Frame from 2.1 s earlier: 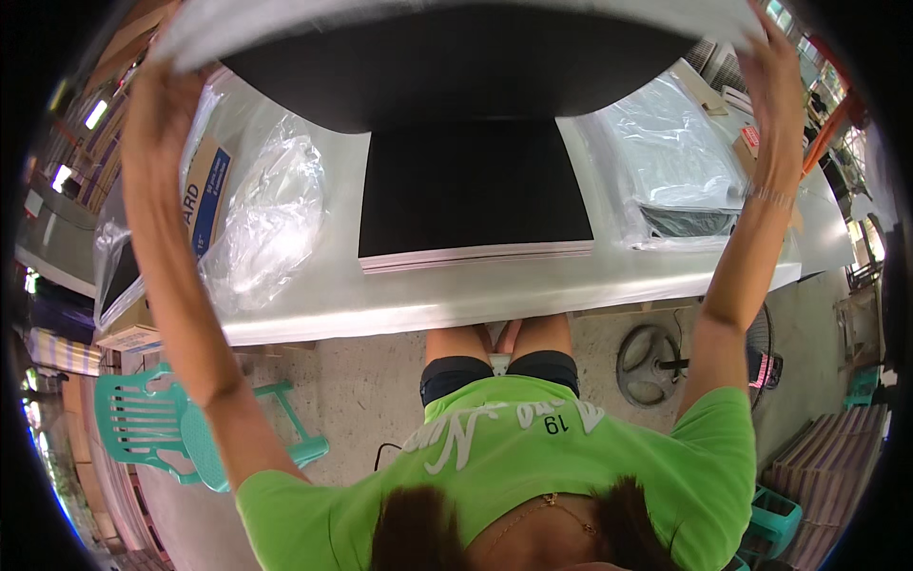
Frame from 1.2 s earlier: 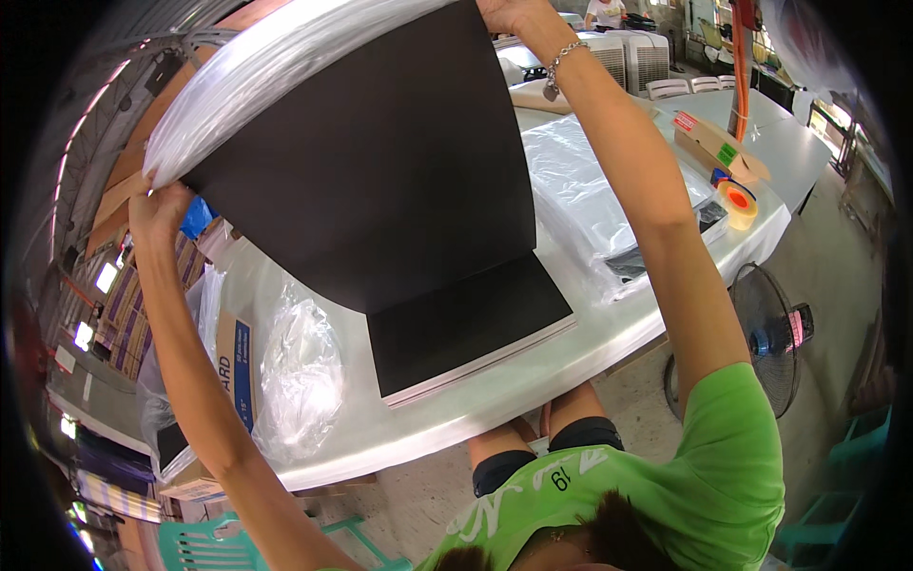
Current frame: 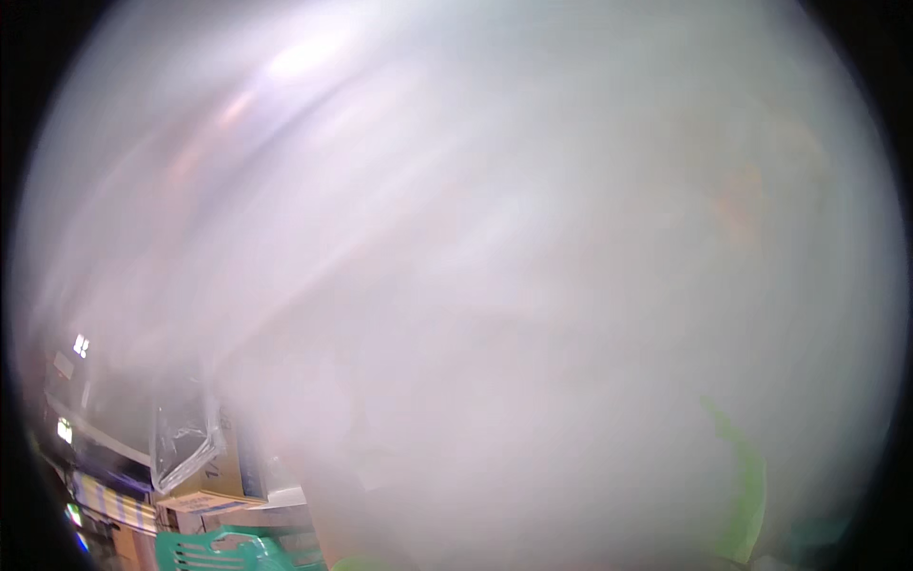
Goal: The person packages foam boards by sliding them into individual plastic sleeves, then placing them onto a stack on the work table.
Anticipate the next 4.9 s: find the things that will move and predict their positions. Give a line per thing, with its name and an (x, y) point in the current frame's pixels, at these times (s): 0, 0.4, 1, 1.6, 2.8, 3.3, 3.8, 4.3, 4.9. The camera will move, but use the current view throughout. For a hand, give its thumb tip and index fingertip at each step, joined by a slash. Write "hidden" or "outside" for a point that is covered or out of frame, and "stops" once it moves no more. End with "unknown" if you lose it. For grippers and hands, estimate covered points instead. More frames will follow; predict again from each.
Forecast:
black foam board: (399, 196) (401, 202) (402, 190) (394, 228) (363, 223) (369, 205) (370, 186) (391, 187) (377, 172)
clear plastic sleeve: (456, 271) (199, 347) (194, 311) (331, 193) (312, 146) (321, 143) (328, 125) (348, 125) (310, 118)
left hand: (182, 194)/(161, 181) (185, 194)/(167, 186) (195, 183)/(180, 178) (188, 176)/(179, 174) (176, 269)/(181, 250) (232, 250)/(183, 245) (234, 233)/(220, 225) (259, 242)/(238, 229) (253, 237)/(229, 230)
right hand: (515, 34)/outside (462, 140)/(519, 22) (276, 461)/(198, 395) (460, 115)/(423, 42) (467, 55)/(460, 58) (505, 88)/(493, 93) (441, 105)/(439, 65) (482, 108)/(474, 84) (456, 45)/(462, 14)

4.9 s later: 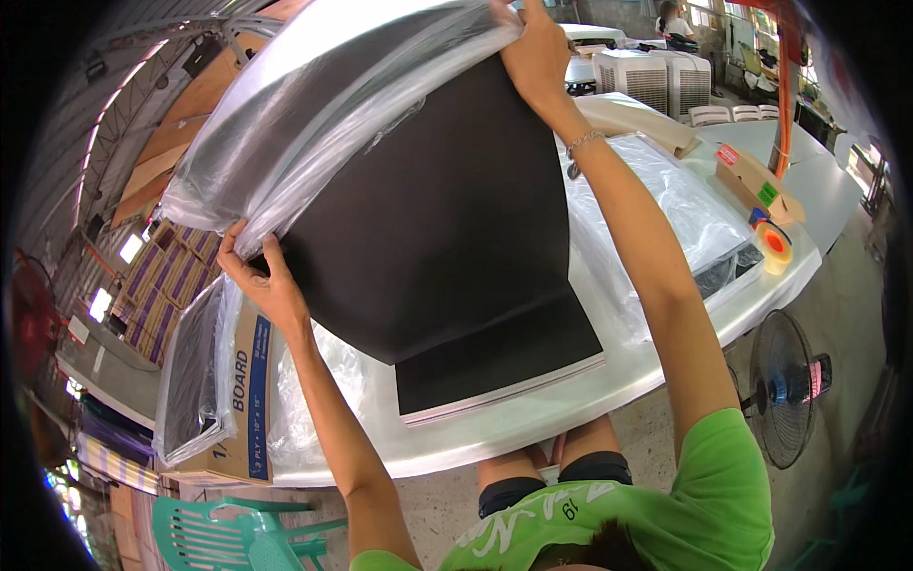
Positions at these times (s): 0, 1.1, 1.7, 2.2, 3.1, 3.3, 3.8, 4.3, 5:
black foam board: (407, 171) (386, 220) (392, 202) (412, 223) (467, 238) (494, 243) (565, 380) (552, 391) (527, 391)
clear plastic sleeve: (335, 107) (358, 150) (367, 168) (388, 184) (445, 171) (465, 181) (549, 317) (531, 355) (527, 391)
left hand: (268, 233)/(242, 225) (273, 265)/(272, 266) (309, 327)/(300, 310) (320, 325)/(306, 328) (313, 309)/(310, 315) (301, 304)/(296, 300) (402, 389)/(396, 379) (422, 435)/(422, 420) (443, 530)/(446, 513)
right hand: (500, 37)/(508, 4) (567, 126)/(567, 102) (552, 164)/(573, 130) (577, 195)/(583, 169) (553, 167)/(561, 158) (571, 167)/(573, 165) (631, 320)/(631, 303) (655, 390)/(644, 361) (676, 457)/(662, 425)

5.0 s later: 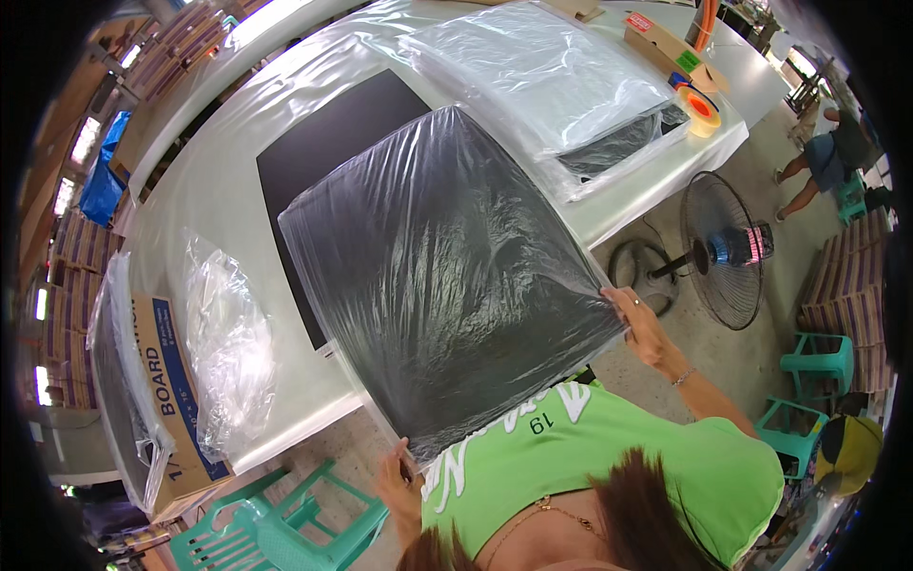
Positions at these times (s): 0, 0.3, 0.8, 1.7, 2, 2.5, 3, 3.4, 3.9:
black foam board: (445, 283) (442, 276) (430, 272) (529, 48) (557, 77) (554, 90) (540, 80) (555, 74) (545, 80)
clear plastic sleeve: (445, 283) (442, 276) (430, 272) (529, 48) (557, 77) (554, 90) (540, 80) (555, 74) (545, 80)
left hand: (408, 462)/(404, 443) (423, 477)/(411, 461) (419, 443)/(389, 429) (539, 127)/(492, 104) (561, 139)/(515, 116) (566, 159)/(530, 126) (556, 157)/(530, 128) (316, 313)/(307, 302) (224, 426)/(216, 406)
right hand: (630, 326)/(607, 294) (646, 322)/(629, 304) (579, 304)/(577, 258) (643, 53)/(650, 46) (662, 79)/(666, 80) (659, 92)/(660, 89) (646, 81)/(651, 85) (650, 91)/(644, 81) (299, 252)/(286, 250)

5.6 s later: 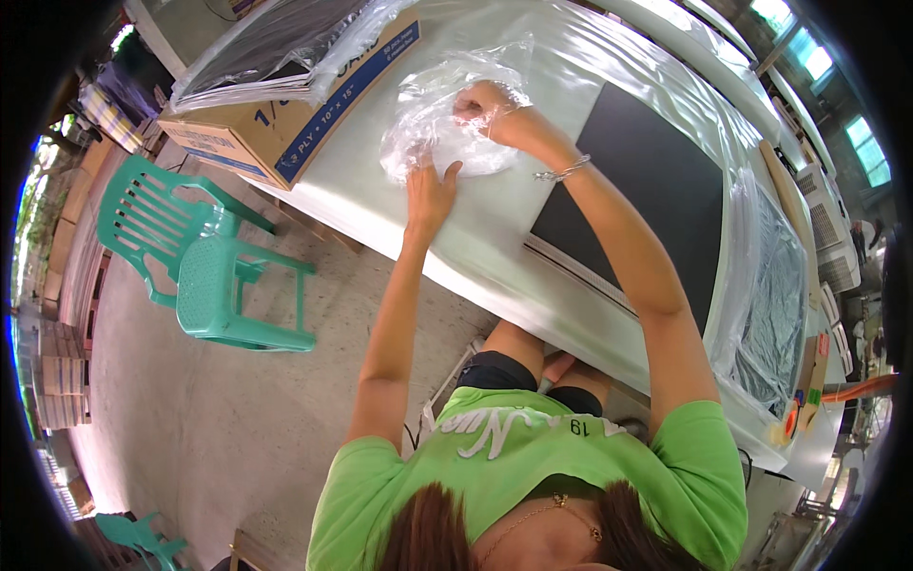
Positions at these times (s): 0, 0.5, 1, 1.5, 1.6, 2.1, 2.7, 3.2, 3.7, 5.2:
clear plastic sleeve: (449, 121) (549, 191) (622, 298) (597, 361) (592, 348) (606, 314) (617, 309) (660, 251) (654, 232) (654, 287)
left hand: (463, 163)/(443, 140) (449, 143)/(445, 117) (485, 181)/(472, 176) (664, 337)/(642, 309) (640, 328)/(619, 303) (550, 219)/(531, 192) (718, 244)/(700, 221) (675, 269)/(676, 245) (672, 344)/(682, 301) (620, 271)/(605, 271)
right hand: (469, 116)/(467, 109) (661, 224)/(645, 206) (753, 280)/(743, 261) (701, 308)/(688, 310) (702, 313)/(693, 315) (704, 357)/(699, 356) (683, 279)/(693, 248) (709, 262)/(704, 238) (712, 260)/(707, 237) (738, 278)/(728, 257)

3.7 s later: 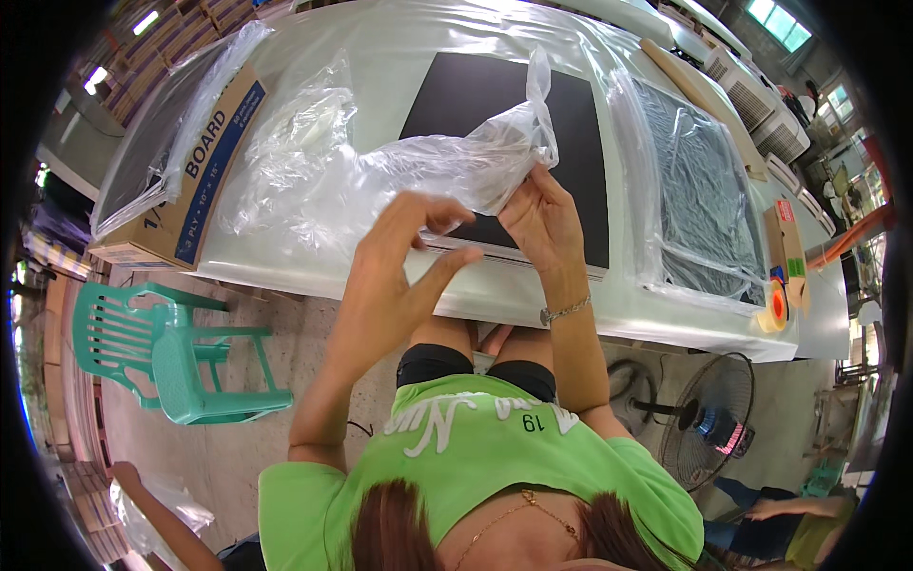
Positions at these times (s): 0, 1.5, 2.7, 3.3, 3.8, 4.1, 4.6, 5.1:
clear plastic sleeve: (449, 168) (458, 221) (432, 307) (464, 293) (523, 297) (538, 282) (554, 270) (543, 262)
left hand: (479, 271)/(464, 221) (370, 228)/(376, 234) (460, 237)/(464, 241) (468, 241)/(436, 195) (428, 208)/(457, 223) (377, 283)/(406, 246) (368, 224)/(391, 215) (316, 235)/(333, 231)
right hand: (536, 160)/(515, 140) (585, 163)/(566, 148) (573, 271)/(564, 248) (605, 200)/(603, 199) (553, 308)/(547, 311) (578, 291)/(563, 291) (716, 271)/(671, 235) (711, 260)/(679, 215)

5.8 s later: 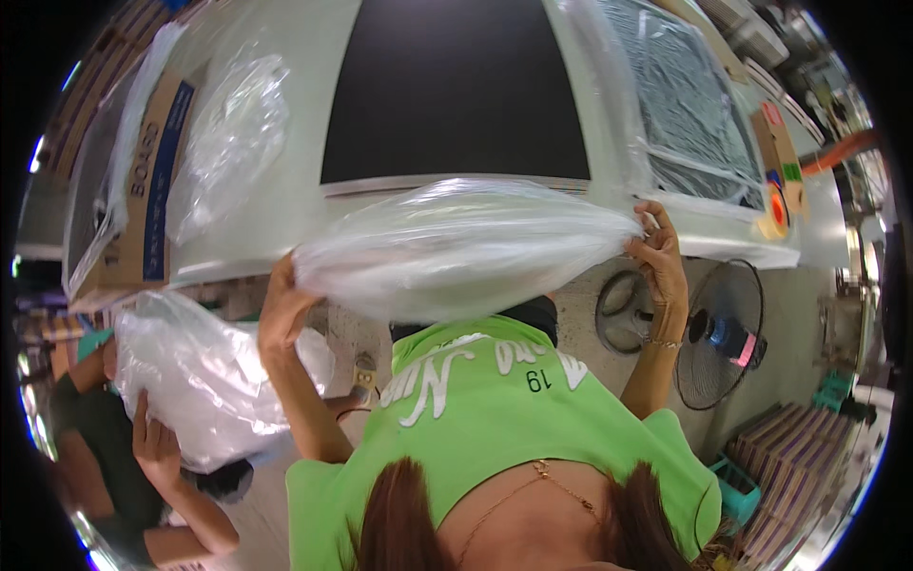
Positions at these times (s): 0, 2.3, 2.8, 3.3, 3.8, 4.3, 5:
clear plastic sleeve: (464, 250) hidden hidden hidden hidden hidden outside
black and white foam board: (454, 83) hidden outside outside outside outside outside

